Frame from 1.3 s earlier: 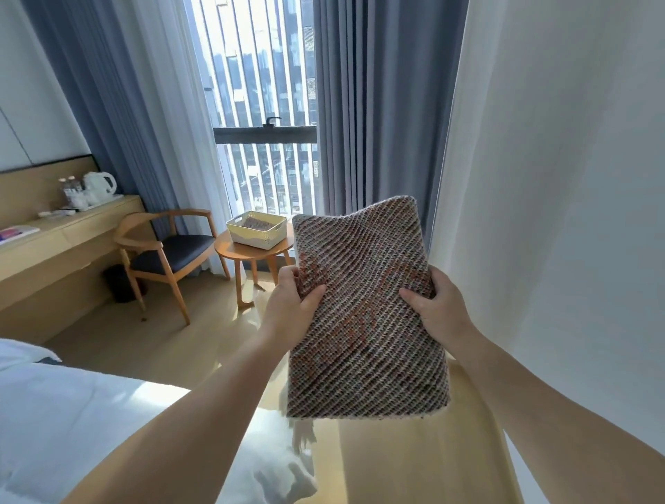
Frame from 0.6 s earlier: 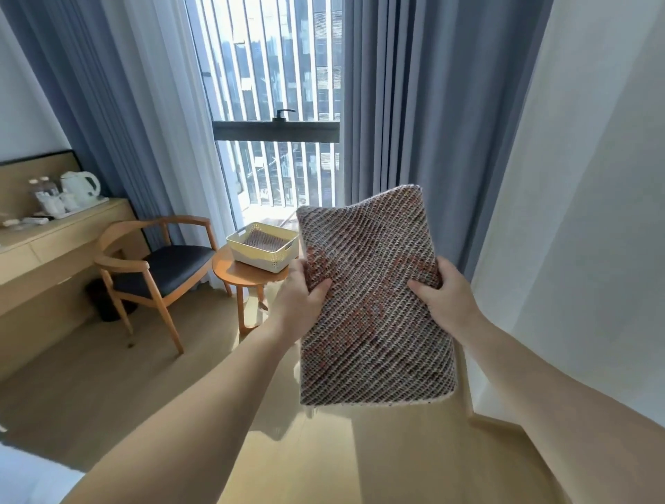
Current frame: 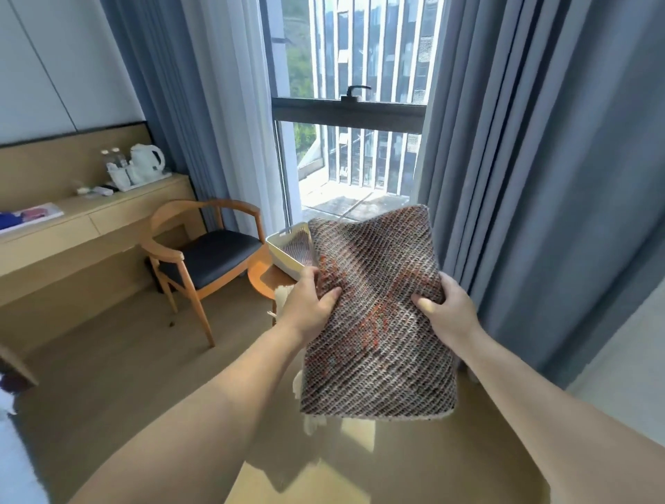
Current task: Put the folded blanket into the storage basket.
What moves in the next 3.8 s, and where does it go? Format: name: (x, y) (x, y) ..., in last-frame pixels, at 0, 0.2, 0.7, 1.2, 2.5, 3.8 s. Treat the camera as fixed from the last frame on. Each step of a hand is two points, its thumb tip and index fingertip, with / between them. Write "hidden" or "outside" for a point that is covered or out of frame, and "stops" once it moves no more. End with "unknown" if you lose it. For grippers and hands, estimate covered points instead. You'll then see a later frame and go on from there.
folded knitted blanket: (377, 315) (375, 274) (347, 217) (327, 187) (309, 239) (311, 248)
left hand: (342, 287)/(327, 273) (344, 250)/(329, 244) (322, 200)/(313, 195) (307, 174)/(299, 171) (290, 243)/(285, 246) (295, 240)/(280, 238)
right hand: (413, 291)/(416, 272) (400, 252)/(405, 238) (366, 201)/(369, 192) (343, 178)/(345, 171) (314, 229)/(316, 225) (302, 236)/(302, 230)

